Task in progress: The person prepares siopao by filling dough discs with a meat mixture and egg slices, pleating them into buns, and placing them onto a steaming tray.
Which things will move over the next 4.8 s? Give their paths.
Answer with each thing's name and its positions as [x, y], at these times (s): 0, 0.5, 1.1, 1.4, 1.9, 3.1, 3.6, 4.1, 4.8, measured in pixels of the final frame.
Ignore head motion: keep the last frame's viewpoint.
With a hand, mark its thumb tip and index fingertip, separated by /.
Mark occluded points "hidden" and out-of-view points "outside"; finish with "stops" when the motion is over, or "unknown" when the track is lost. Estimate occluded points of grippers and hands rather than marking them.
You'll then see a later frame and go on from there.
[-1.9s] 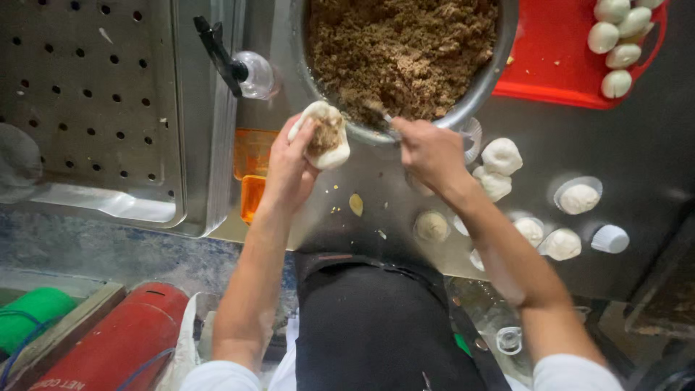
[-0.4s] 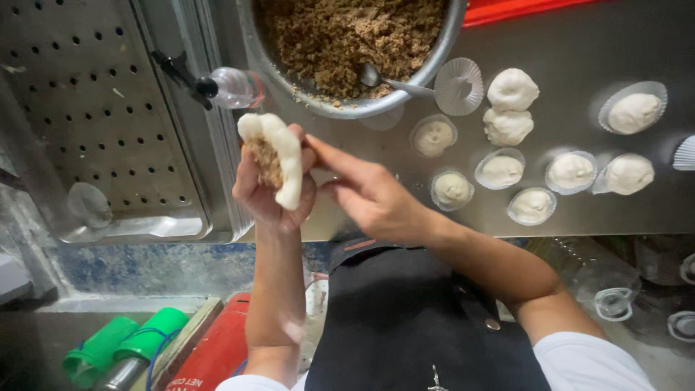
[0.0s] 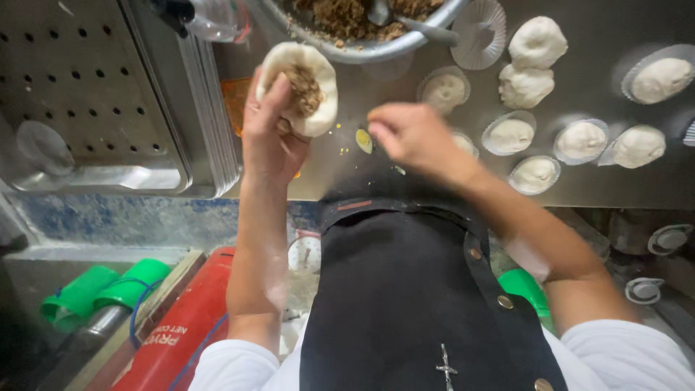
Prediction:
white dough bun: [299, 89] [311, 102] [366, 113] [384, 115] [389, 156] [338, 96] [353, 103] [374, 112] [395, 137]
boiled egg slice: [364, 140] [365, 143] [369, 122] [384, 119] [403, 153] [347, 98] [363, 112] [384, 126] hidden
left hand: [279, 83]/[286, 62] [270, 95]/[298, 77] [356, 106]/[363, 79] [392, 121]/[389, 82] [393, 154]/[401, 106] [329, 102]/[322, 66] [347, 115]/[338, 69] [393, 133]/[374, 78] [410, 145]/[409, 98]
right hand: [372, 130]/[370, 119] [367, 148]/[365, 135] [375, 138]/[369, 108] [404, 139]/[399, 123] [422, 144]/[405, 130] [379, 134]/[376, 116] [394, 134]/[397, 102] [410, 119]/[420, 109] [417, 146]/[418, 120]

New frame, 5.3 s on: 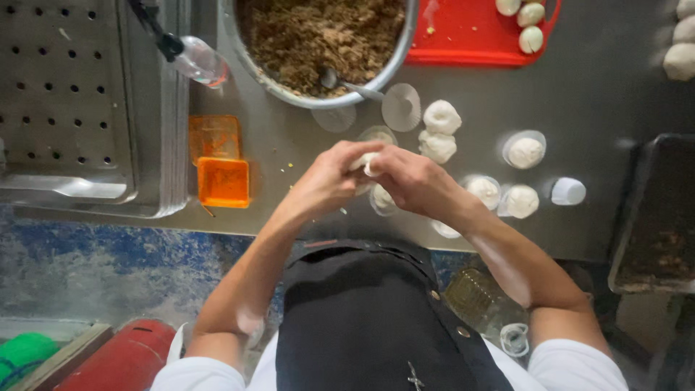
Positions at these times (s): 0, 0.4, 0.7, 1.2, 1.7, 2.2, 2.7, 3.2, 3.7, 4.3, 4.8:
white dough bun: [366, 164] [428, 153] [482, 155] [480, 145] [516, 165] [467, 165] [506, 149] [511, 152] [526, 155] [489, 165] [423, 117]
boiled egg slice: hidden [378, 156] [387, 149] [402, 137] hidden hidden hidden hidden hidden hidden hidden
left hand: [374, 177]/[381, 144] [358, 132]/[378, 122] [391, 135]/[406, 118] [310, 71]/[326, 34] [391, 154]/[404, 108] [380, 121]/[399, 106] [394, 149]/[406, 124] [403, 140]/[419, 140] [428, 160]/[428, 137] [396, 135]/[430, 141] [362, 149]/[360, 137]
right hand: [372, 178]/[372, 162] [395, 158]/[403, 142] [405, 160]/[410, 144] [421, 149]/[426, 145] [416, 173]/[421, 158] [414, 162]/[417, 153] [425, 158]/[437, 142] [427, 166]/[432, 154] [426, 170]/[433, 163] [412, 189]/[431, 149] [405, 137]/[409, 108]

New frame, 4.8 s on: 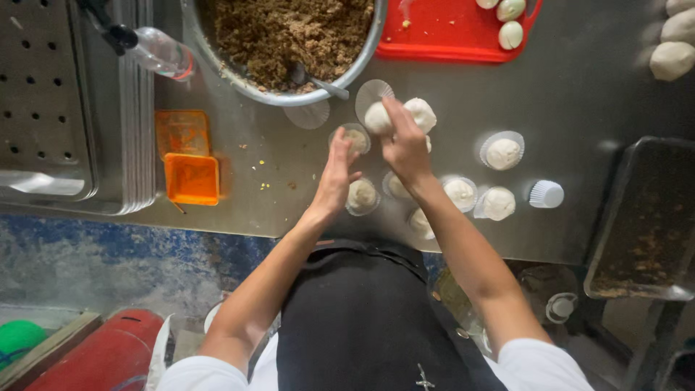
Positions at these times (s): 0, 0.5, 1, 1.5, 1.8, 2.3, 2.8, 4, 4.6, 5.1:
white dough bun: [379, 117] [389, 131] [464, 134] [472, 132] stops
white dough bun: [426, 143] [426, 143] [426, 143] [429, 148] [466, 160] [450, 172] [417, 165] [256, 128] [240, 101] [258, 80]
white paper liner: [374, 99] [393, 102] [470, 131] stops
stack of white paper liners: hidden [394, 98] [400, 112] [414, 95] stops
left hand: [337, 144]/[341, 131] [362, 116]/[387, 113] [345, 95]/[358, 98] [411, 132]/[418, 134] [422, 108]/[425, 113] [412, 110]/[460, 107] [361, 118]/[398, 65] [301, 147]/[312, 131] [283, 118]/[282, 108] [272, 88]/[288, 79]
right hand: [385, 132]/[387, 102] [380, 144]/[391, 115] [453, 137]/[481, 121] [414, 151]/[430, 145] [455, 168]/[460, 158] [467, 164]/[484, 125] [466, 131]/[471, 98] [325, 92]/[343, 80] [331, 95]/[321, 89] [353, 85]/[342, 75]

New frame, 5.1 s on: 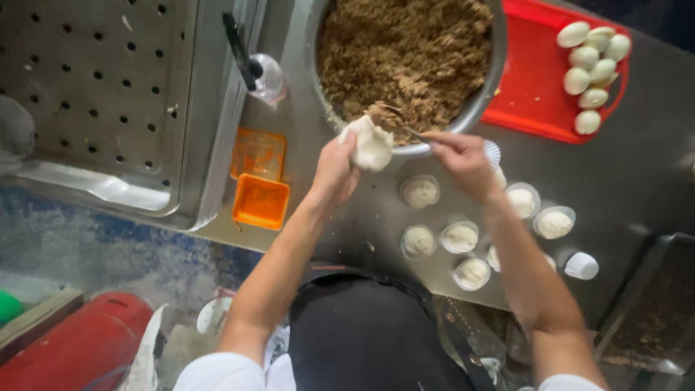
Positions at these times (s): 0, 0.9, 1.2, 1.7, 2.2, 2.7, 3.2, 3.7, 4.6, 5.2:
metal spoon: [410, 130] [396, 146] [400, 147] [406, 137] [409, 144] [415, 129] stops
white dough bun: [368, 143] [340, 167] [365, 150] [367, 144] [357, 147] [355, 186] [331, 204] [344, 212] [353, 222] [355, 235]
peeled boiled egg: [587, 122] [587, 122] [587, 122] [587, 122] [587, 122] [580, 131] [578, 135] [369, 222] [371, 230] [356, 236]
left hand: [352, 130]/[368, 123] [332, 155]/[337, 147] [348, 135]/[363, 125] [369, 133]/[370, 123] [359, 140]/[358, 128] [357, 180]/[354, 167] [334, 200]/[328, 187] [350, 209]/[348, 199] [351, 206]/[364, 202] [362, 243]/[371, 214]
right hand: [432, 147]/[422, 134] [417, 153]/[407, 150] [429, 174]/[416, 154] [426, 182]/[422, 158] [424, 168]/[421, 155] [580, 124]/[602, 121] [575, 139]/[582, 126] [368, 230]/[376, 210] [378, 233]/[383, 219] [377, 253]/[381, 239]

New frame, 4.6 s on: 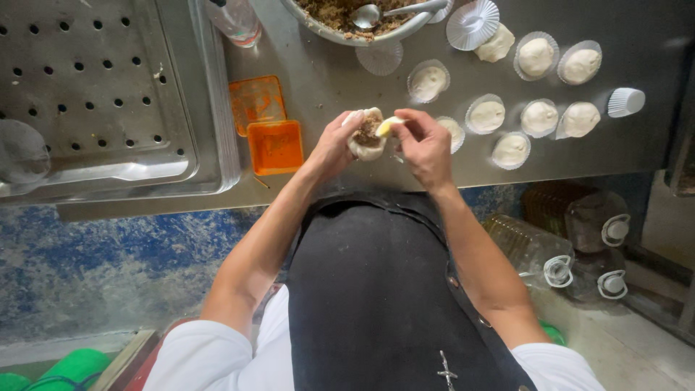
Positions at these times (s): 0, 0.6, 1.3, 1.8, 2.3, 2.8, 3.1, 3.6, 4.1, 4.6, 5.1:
white dough bun: [366, 134] [372, 122] [381, 99] [396, 125] [394, 129] [386, 116] [384, 110] [386, 95] [415, 115] [480, 106] [558, 107]
peeled boiled egg: [387, 127] [373, 127] [381, 114] [390, 123] hidden hidden hidden hidden hidden hidden hidden
left hand: [359, 114]/[370, 111] [381, 127]/[381, 101] [388, 123]/[372, 76] [396, 136]/[399, 94] [396, 134]/[404, 104] [368, 108]/[354, 56] [363, 99]/[379, 84] [354, 96]/[367, 52] [397, 112]/[413, 93] [439, 84]/[465, 84] [541, 89]/[529, 85]
right hand: [394, 126]/[395, 113] [399, 130]/[399, 113] [406, 121]/[418, 111] [416, 137]/[417, 101] [397, 137]/[404, 128] [399, 123]/[403, 113] [386, 120]/[391, 102] [386, 116]/[398, 102] [424, 130]/[427, 100] [489, 117]/[498, 101] [551, 123]/[556, 113]

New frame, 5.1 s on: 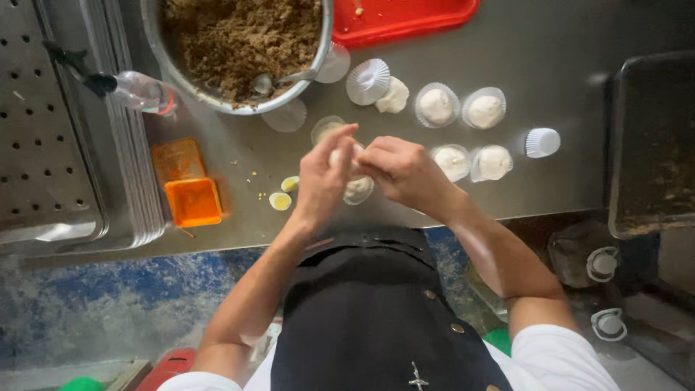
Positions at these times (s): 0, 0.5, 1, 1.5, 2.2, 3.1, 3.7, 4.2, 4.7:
metal spoon: [282, 79] [282, 79] [282, 79] [282, 79] [282, 79] [282, 79] [282, 79] [282, 79] [293, 68]
white dough bun: [347, 159] [346, 171] [365, 147] [328, 143] [410, 129] [413, 120] stops
white dough piece: [393, 96] [393, 96] [393, 96] [393, 96] [393, 96] [366, 144] [321, 169] [284, 185] [273, 188]
white paper liner: [285, 115] [285, 115] [284, 108] [316, 142] [408, 129] [414, 120] stops
left hand: [349, 138]/[359, 131] [326, 148]/[352, 159] [269, 108]/[252, 104] [302, 150]/[305, 155] [351, 153]/[358, 138] [343, 84]/[388, 79] [298, 93]/[358, 63] [238, 128]/[272, 84] [274, 193]/[283, 186]
right hand: [359, 171]/[358, 161] [342, 204]/[349, 147] [355, 160]/[367, 126] [332, 162]/[331, 126] [393, 137]/[410, 114] [373, 148]/[379, 129] [324, 111]/[348, 59] [306, 175]/[303, 161] [282, 57]/[288, 51]

